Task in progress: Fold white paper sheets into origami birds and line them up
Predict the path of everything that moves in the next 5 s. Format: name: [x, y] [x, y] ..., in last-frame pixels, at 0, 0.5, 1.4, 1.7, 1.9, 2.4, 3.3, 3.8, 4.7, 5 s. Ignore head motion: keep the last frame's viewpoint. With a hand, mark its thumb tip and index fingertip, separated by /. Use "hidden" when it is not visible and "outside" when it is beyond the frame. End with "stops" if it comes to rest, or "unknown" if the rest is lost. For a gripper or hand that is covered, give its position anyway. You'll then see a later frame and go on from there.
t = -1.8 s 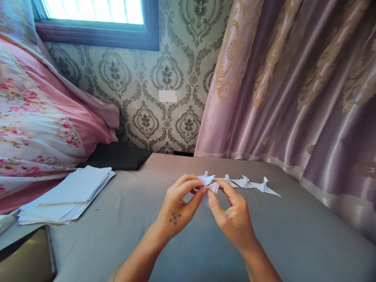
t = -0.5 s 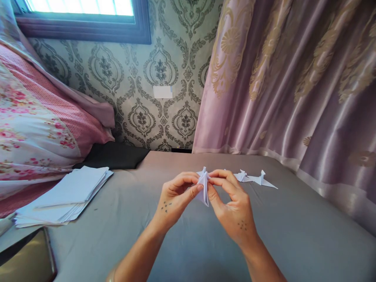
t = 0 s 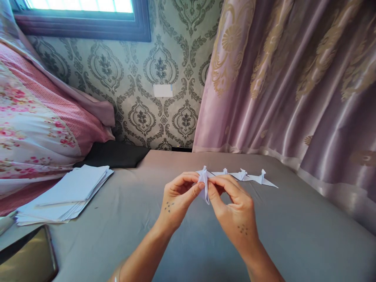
partly folded white paper bird: [204, 186] [202, 181] [196, 180] [196, 180] [195, 179] [194, 184] [191, 191] [202, 191] [202, 183] [202, 184]
left hand: [204, 185]/[202, 185] [206, 186]/[204, 175] [196, 182]/[195, 175] [200, 183]/[196, 172] [194, 181]/[189, 172] [194, 180]/[194, 181] [192, 175]/[190, 175] [190, 188]/[207, 177] [197, 187]/[194, 168] [200, 187]/[201, 182]
right hand: [210, 185]/[205, 184] [211, 188]/[204, 185] [203, 188]/[201, 193] [202, 189]/[197, 189] [200, 189]/[194, 187] [199, 190]/[196, 187] [196, 192]/[194, 197] [208, 183]/[203, 191] [210, 187]/[207, 187] [209, 190]/[206, 187]

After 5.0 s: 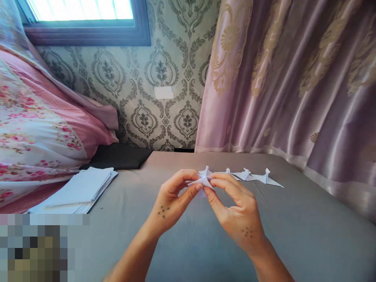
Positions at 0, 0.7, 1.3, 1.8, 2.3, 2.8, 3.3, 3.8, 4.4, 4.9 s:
partly folded white paper bird: [203, 184] [203, 194] [202, 199] [200, 203] [202, 209] [201, 192] [206, 187] [203, 193] [198, 189] [192, 185]
left hand: [200, 187]/[202, 182] [203, 185]/[204, 184] [205, 188]/[206, 190] [203, 195]/[203, 196] [202, 196]/[192, 190] [197, 185]/[198, 186] [204, 185]/[201, 179] [211, 189]/[204, 192] [199, 177]/[196, 194] [197, 177]/[194, 186]
right hand: [209, 190]/[206, 187] [210, 188]/[208, 186] [210, 191]/[207, 191] [209, 200]/[208, 193] [212, 198]/[212, 188] [206, 193]/[205, 184] [213, 184]/[209, 180] [208, 185]/[203, 186] [198, 187]/[194, 194] [196, 189]/[194, 196]

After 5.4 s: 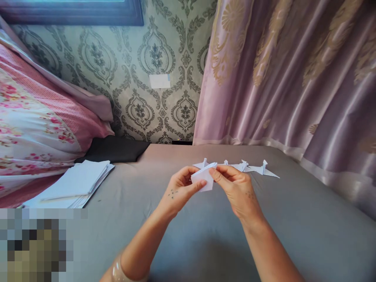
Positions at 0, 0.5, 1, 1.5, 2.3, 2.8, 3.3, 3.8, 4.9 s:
partly folded white paper bird: [203, 178] [209, 186] [213, 189] [199, 176] [198, 214] stops
left hand: [208, 180]/[204, 177] [212, 186]/[214, 190] [213, 186]/[217, 194] [200, 172]/[205, 179] [194, 214]/[192, 211] [193, 220]/[194, 210] [193, 219]/[192, 218] [190, 212]/[191, 216] [189, 219]/[190, 222]
right hand: [211, 170]/[211, 168] [209, 174]/[207, 174] [225, 164]/[221, 162] [203, 177]/[200, 183] [205, 216]/[206, 218] [206, 219]/[203, 209] [205, 216]/[204, 217] [204, 221]/[206, 220] [206, 221]/[206, 223]

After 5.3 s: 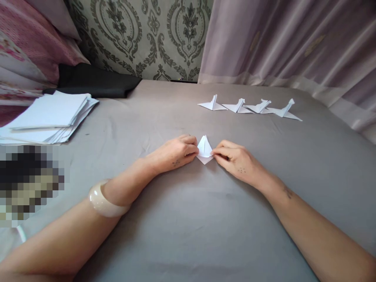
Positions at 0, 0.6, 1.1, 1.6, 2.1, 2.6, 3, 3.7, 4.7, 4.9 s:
left hand: [197, 154]/[198, 158] [202, 154]/[193, 162] [203, 154]/[196, 146] [203, 154]/[197, 154] [210, 149]/[204, 144] [202, 144]/[201, 148] [191, 156]/[200, 158] [199, 156]/[199, 155] [196, 150]/[195, 155] [198, 148]/[195, 155]
right hand: [217, 156]/[210, 158] [219, 159]/[215, 166] [209, 154]/[215, 153] [212, 154]/[212, 151] [210, 152]/[209, 150] [224, 144]/[213, 145] [225, 159]/[210, 157] [214, 160]/[211, 154] [215, 152]/[213, 156] [215, 149]/[215, 157]

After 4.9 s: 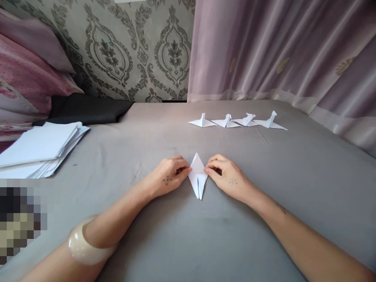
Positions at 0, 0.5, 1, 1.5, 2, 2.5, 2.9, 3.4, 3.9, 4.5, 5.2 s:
partly folded white paper bird: [197, 175] [198, 174] [197, 173] [196, 173] [197, 174] [198, 174] [198, 175] [197, 173] [201, 161] [207, 162] [207, 165]
left hand: [190, 169]/[188, 176] [190, 170]/[188, 176] [190, 169]/[185, 177] [190, 170]/[186, 175] [190, 171]/[185, 175] [192, 178]/[198, 179] [183, 182]/[192, 183] [181, 165]/[187, 164] [195, 168]/[191, 168] [198, 174]/[200, 174] [199, 174]/[197, 170]
right hand: [207, 168]/[208, 176] [206, 166]/[216, 177] [204, 169]/[207, 174] [203, 170]/[206, 173] [203, 170]/[208, 174] [207, 172]/[201, 176] [216, 180]/[206, 181] [221, 170]/[210, 169] [224, 161]/[218, 154] [217, 171]/[221, 162] [218, 164]/[210, 164]

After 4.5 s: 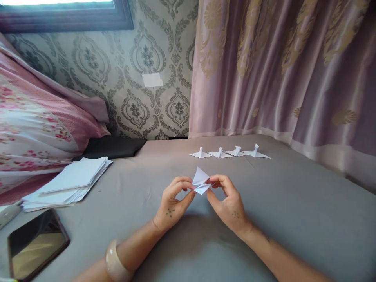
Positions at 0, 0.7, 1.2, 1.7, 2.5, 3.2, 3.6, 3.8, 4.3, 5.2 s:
partly folded white paper bird: [201, 183] [201, 185] [200, 185] [204, 188] [203, 197] [200, 192] stops
left hand: [194, 190]/[196, 190] [195, 190]/[194, 188] [199, 193]/[197, 187] [193, 192]/[197, 191] [202, 197]/[200, 197] [201, 190]/[194, 192] [200, 189]/[194, 191] [199, 189]/[193, 191] [197, 187]/[193, 189] [198, 190]/[197, 183]
right hand: [209, 189]/[210, 181] [208, 183]/[204, 184] [207, 183]/[206, 185] [209, 184]/[205, 185] [207, 189]/[202, 193] [203, 188]/[204, 192] [198, 192]/[199, 188] [199, 193]/[200, 192] [201, 196]/[201, 187] [202, 192]/[208, 195]

